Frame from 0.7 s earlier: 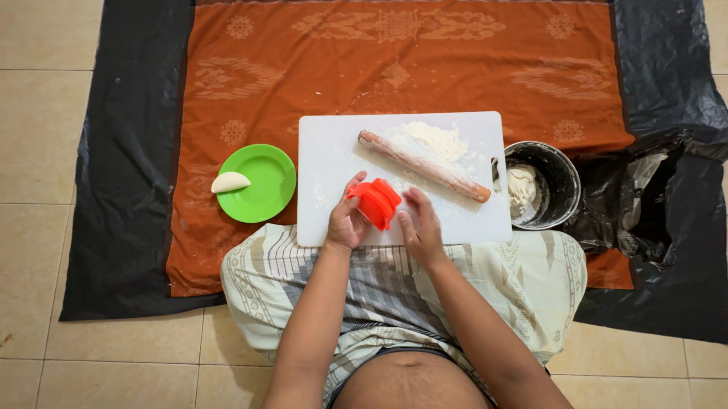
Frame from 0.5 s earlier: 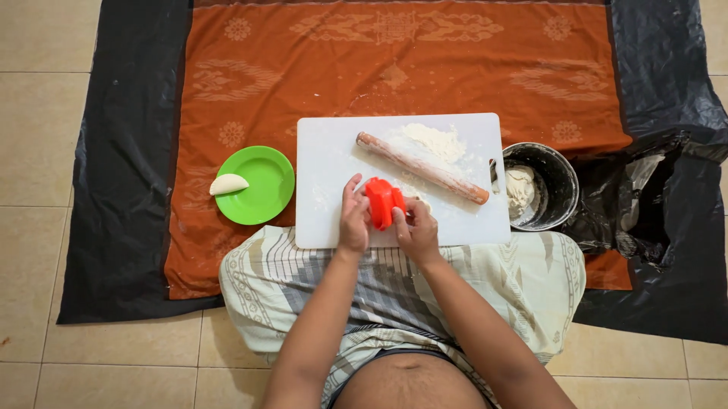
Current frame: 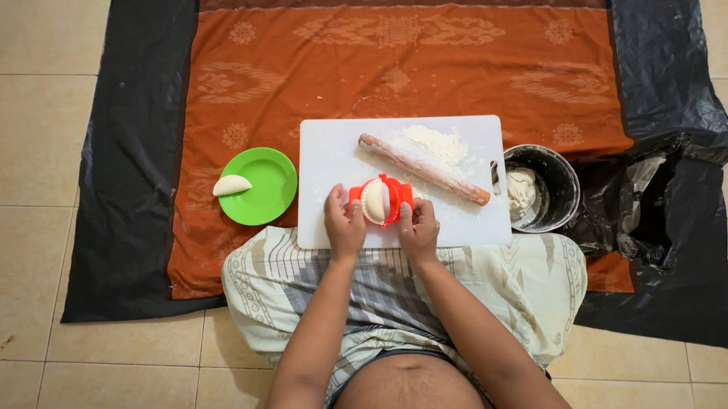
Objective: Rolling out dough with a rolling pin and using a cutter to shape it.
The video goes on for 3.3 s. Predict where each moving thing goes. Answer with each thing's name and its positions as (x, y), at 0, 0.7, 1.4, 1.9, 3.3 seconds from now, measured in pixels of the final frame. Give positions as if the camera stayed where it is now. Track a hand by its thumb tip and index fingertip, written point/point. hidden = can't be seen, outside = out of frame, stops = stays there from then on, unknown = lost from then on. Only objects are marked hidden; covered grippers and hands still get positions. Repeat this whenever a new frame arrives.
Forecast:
white crescent dumpling: (374, 200) (364, 197) (362, 191) (352, 201) (242, 171)
left hand: (357, 205)/(341, 188) (367, 204)/(353, 186) (375, 195)/(369, 181) (349, 194)/(349, 178) (240, 167)/(231, 162)
right hand: (405, 204)/(408, 208) (394, 212)/(398, 213) (372, 216)/(380, 219) (393, 203)/(395, 206) (401, 212)/(407, 211)

